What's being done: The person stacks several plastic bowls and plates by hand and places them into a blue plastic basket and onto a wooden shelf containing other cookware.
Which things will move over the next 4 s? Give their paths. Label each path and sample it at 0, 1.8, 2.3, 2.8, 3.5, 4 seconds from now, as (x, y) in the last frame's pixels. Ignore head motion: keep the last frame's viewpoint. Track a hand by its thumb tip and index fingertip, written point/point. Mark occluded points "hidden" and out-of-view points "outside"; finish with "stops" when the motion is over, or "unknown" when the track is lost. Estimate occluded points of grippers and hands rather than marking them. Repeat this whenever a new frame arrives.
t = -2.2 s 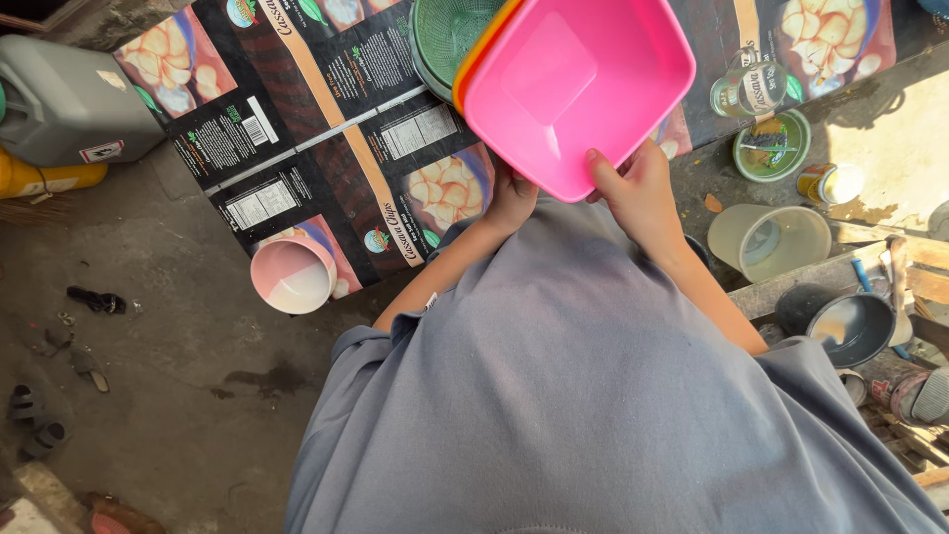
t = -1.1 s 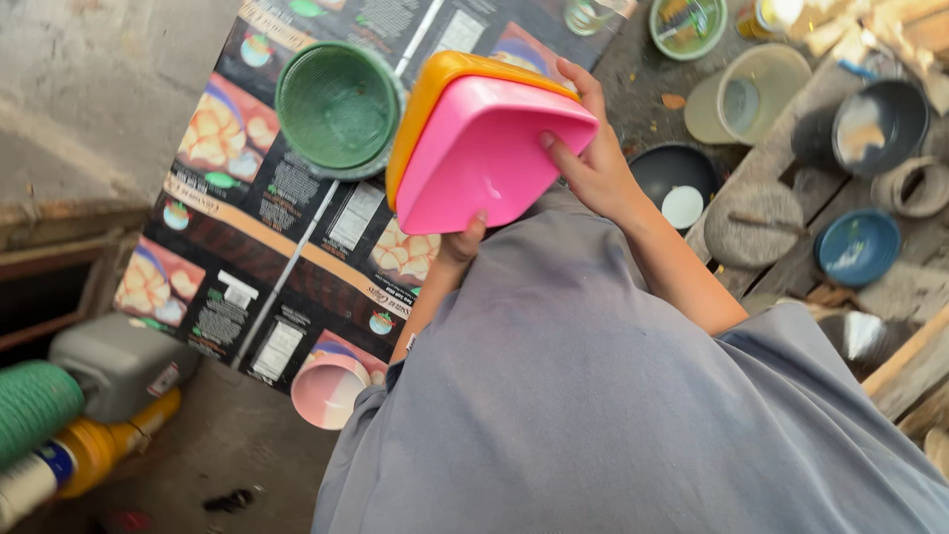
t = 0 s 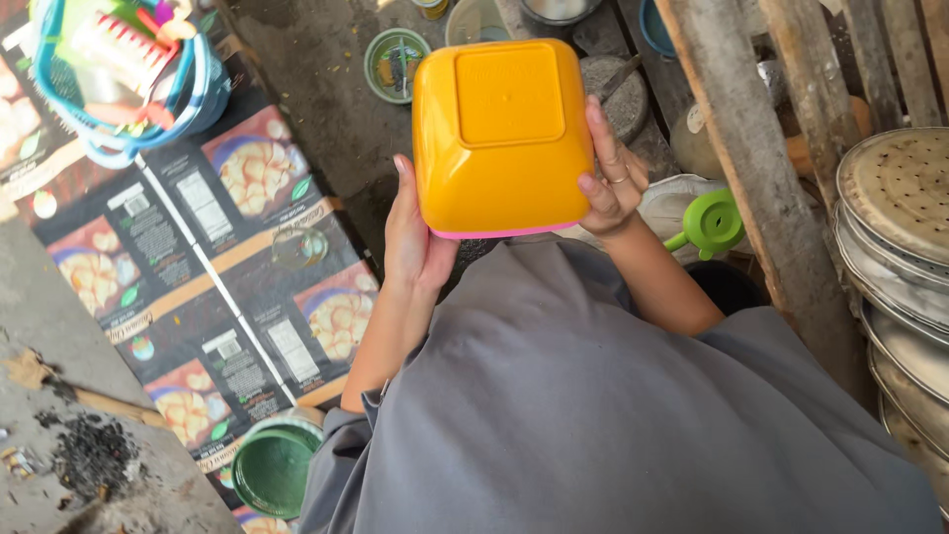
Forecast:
nested pink and orange square bowls: (501, 138) hidden outside outside outside hidden

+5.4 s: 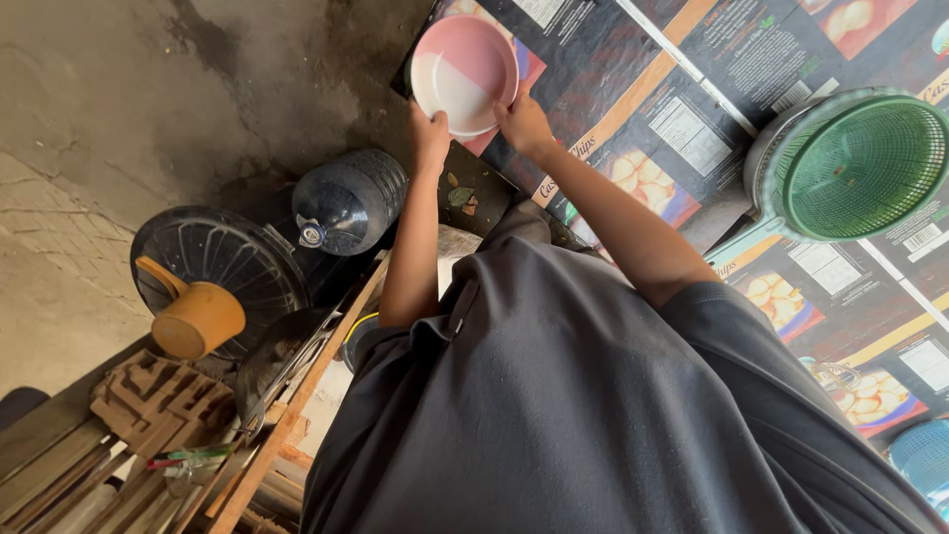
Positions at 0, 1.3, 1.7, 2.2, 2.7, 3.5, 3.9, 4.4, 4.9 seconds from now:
pink and white bowl: (464, 76) (856, 415) outside outside outside outside outside outside outside
left hand: (441, 113)/(430, 92) (748, 309)/(776, 281) (771, 485)/(799, 464) outside outside outside outside outside outside
right hand: (496, 102)/(512, 88) (770, 395)/(807, 378) outside outside outside outside outside outside outside

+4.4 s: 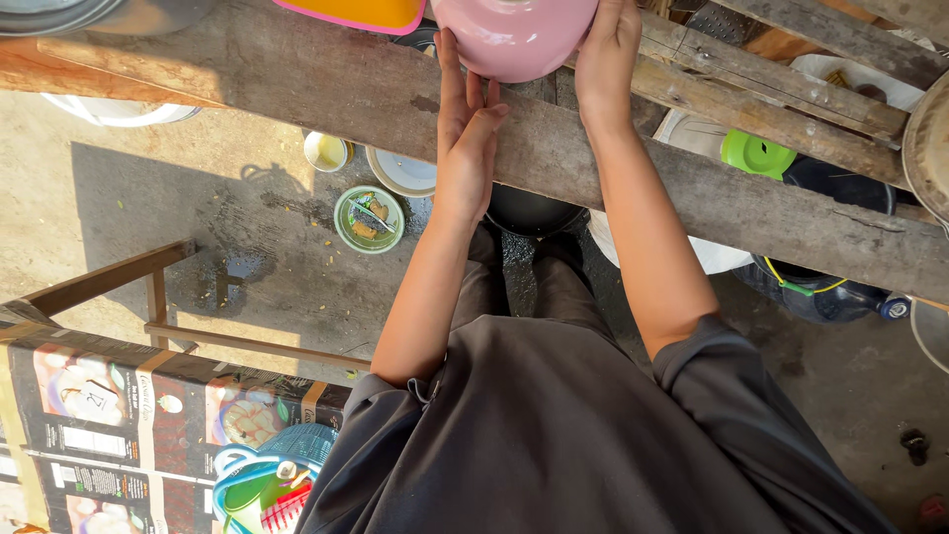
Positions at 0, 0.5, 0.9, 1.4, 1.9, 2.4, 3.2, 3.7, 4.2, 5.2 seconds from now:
pink and white bowl: (515, 27) (509, 11) (513, 25) (527, 53) (527, 53) hidden hidden hidden hidden hidden
blue plastic basket: (271, 485) (271, 485) (271, 485) (271, 485) (271, 485) (271, 485) (271, 485) (307, 456) (304, 454) outside
red printed cup: (288, 512) (288, 512) (288, 512) (288, 512) (288, 512) (288, 512) (288, 512) (292, 508) (297, 500) outside
coral plastic ladle: outside outside outside outside outside outside outside (336, 515) (340, 509) outside
green plastic jug: (249, 498) (249, 498) (249, 498) (249, 498) (249, 498) hidden hidden hidden (269, 469) outside
cream spoon with orange handle: hidden hidden hidden hidden hidden hidden hidden hidden (301, 411) outside
purple rice paddle: hidden hidden hidden hidden hidden hidden hidden (294, 426) (303, 424) outside
left hand: (499, 116)/(441, 26) (494, 113)/(437, 27) (499, 188)/(445, 111) (569, 349)/(561, 292) (542, 465)/(516, 429) outside outside/(430, 524) (356, 494)/(352, 486) (352, 486)/(347, 476) outside
right hand: outside/(585, 10) outside outside (603, 235)/(595, 219) (525, 412)/(506, 425) (470, 529)/outside (335, 448)/(336, 433) (332, 445)/(325, 428) (341, 442)/(333, 432) outside

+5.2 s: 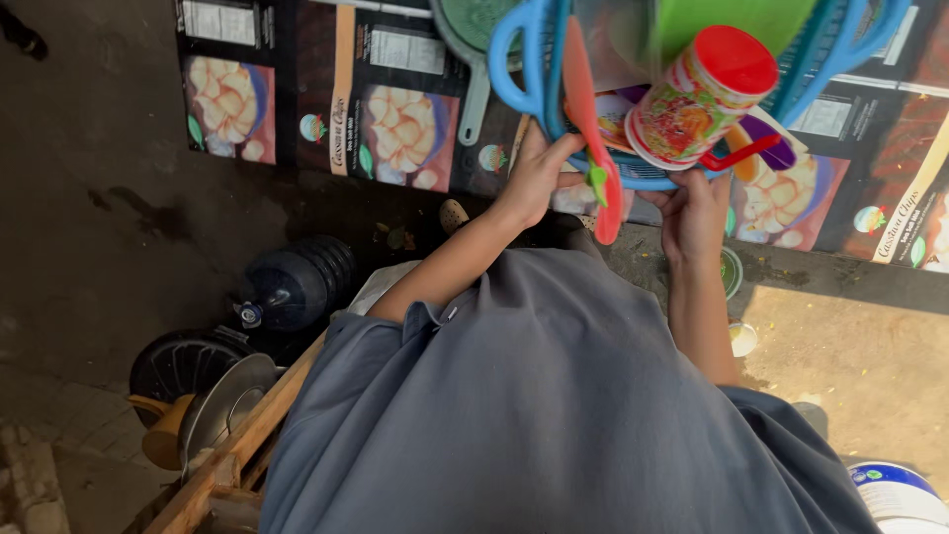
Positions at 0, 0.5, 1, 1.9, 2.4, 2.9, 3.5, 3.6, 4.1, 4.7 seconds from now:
blue plastic basket: (697, 74) (323, 98) (326, 56) (257, 27) stops
red printed cup: (701, 98) (343, 106) (339, 73) (265, 30) (285, 38) (422, 116) (416, 110) (436, 109) (484, 126) (474, 106)
coral plastic ladle: (590, 131) (315, 163) (310, 126) (256, 89) (240, 86) (246, 77) (235, 45) (270, 70) (321, 89) (378, 139)
green plastic jug: (727, 22) (328, 51) (326, 21) (269, 1) stops
cream spoon with orange handle: (774, 131) (410, 114) (396, 88) hidden hidden (284, 42) stops
purple rice paddle: (771, 145) (419, 100) (404, 78) (301, 56) stops
left hand: (580, 138)/(575, 113) (321, 174)/(317, 157) (315, 133)/(310, 119) (240, 104)/(239, 107) (218, 85)/(243, 70) (221, 69)/(227, 56) (222, 50)/(226, 32) (256, 74)/(261, 56) (307, 90)/(313, 71) (359, 151)/(373, 142)
right hand: (680, 174)/(687, 142) (404, 155)/(401, 139) (386, 122)/(387, 114) (288, 59)/(315, 52) (296, 46)/(323, 11) (411, 142)/(423, 120) (412, 134)/(436, 97) (424, 129)/(446, 90) (479, 128)/(502, 125) (363, 163)/(377, 116)

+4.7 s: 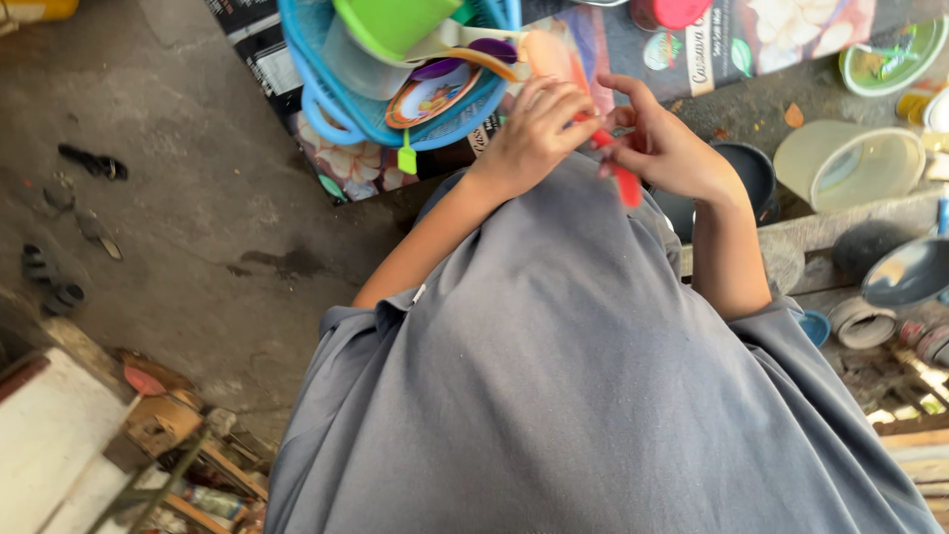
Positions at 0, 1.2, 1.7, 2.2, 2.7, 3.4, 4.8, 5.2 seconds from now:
coral plastic ladle: (581, 111) (579, 47) stops
green plastic jug: (393, 22) (393, 22) (536, 29) (675, 35) (809, 42) (758, 19) (760, 31) (760, 31)
cream spoon with orange handle: (467, 55) (467, 55) (467, 55) (467, 55) (467, 55) (467, 55) (410, 39) (476, 15)
white rice paddle: (472, 36) (472, 36) (472, 36) (472, 36) (472, 36) (472, 36) (438, 24) (474, 54)
purple rice paddle: (463, 61) (463, 61) (463, 61) (463, 61) (463, 61) (463, 61) (438, 61) (446, 39)
left hand: (579, 139)/(596, 121) (418, 76)/(342, 18) (411, 83)/(336, 23) (416, 84)/(355, 7) (523, 84)/(529, 32) (445, 87)/(431, 45) (471, 126)/(462, 95) (485, 111)/(477, 79)
right hand: (607, 153)/(593, 87) outside unknown

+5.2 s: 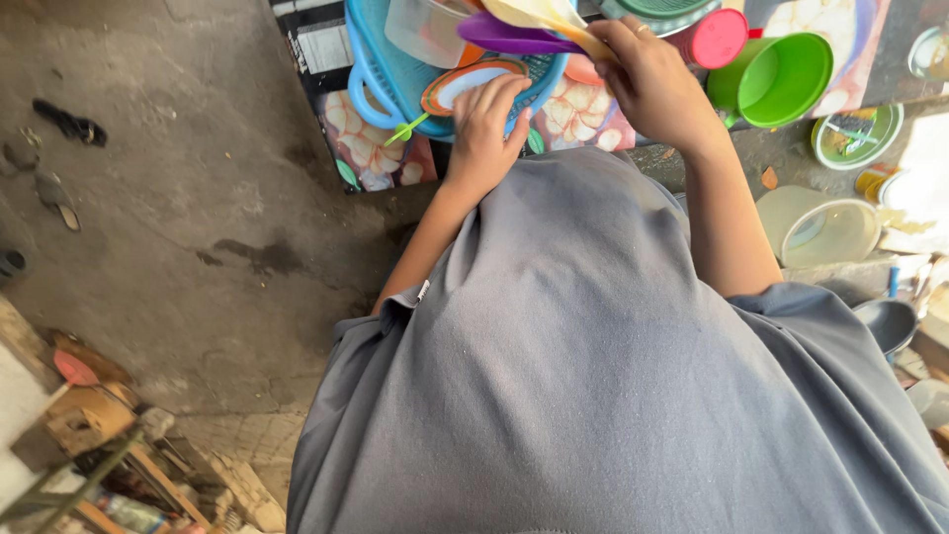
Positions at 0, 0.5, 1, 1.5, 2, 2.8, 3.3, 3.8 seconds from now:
cream spoon with orange handle: (546, 18) (561, 18) (817, 93) (874, 157) (774, 84) (847, 87) stops
white rice paddle: (522, 60) (580, 109) (636, 8) (685, 39) (686, 44) (818, 123) (819, 94) (819, 69)
purple rice paddle: (512, 36) (522, 43) (603, 43) (653, 53) (655, 56) (736, 104) (694, 50) (730, 77)
left hand: (527, 114)/(524, 82) (561, 65)/(571, 64) (614, 72)/(615, 72) (653, 90)/(660, 85) (659, 88)/(668, 86) (719, 137)/(727, 125) (680, 99)/(683, 94) (708, 119)/(706, 110)
right hand: (598, 66)/(592, 38) (616, 103)/(609, 78) (781, 119)/(792, 103) (853, 141)/(865, 144) (798, 71)/(792, 70) (811, 122)/(842, 97) unknown

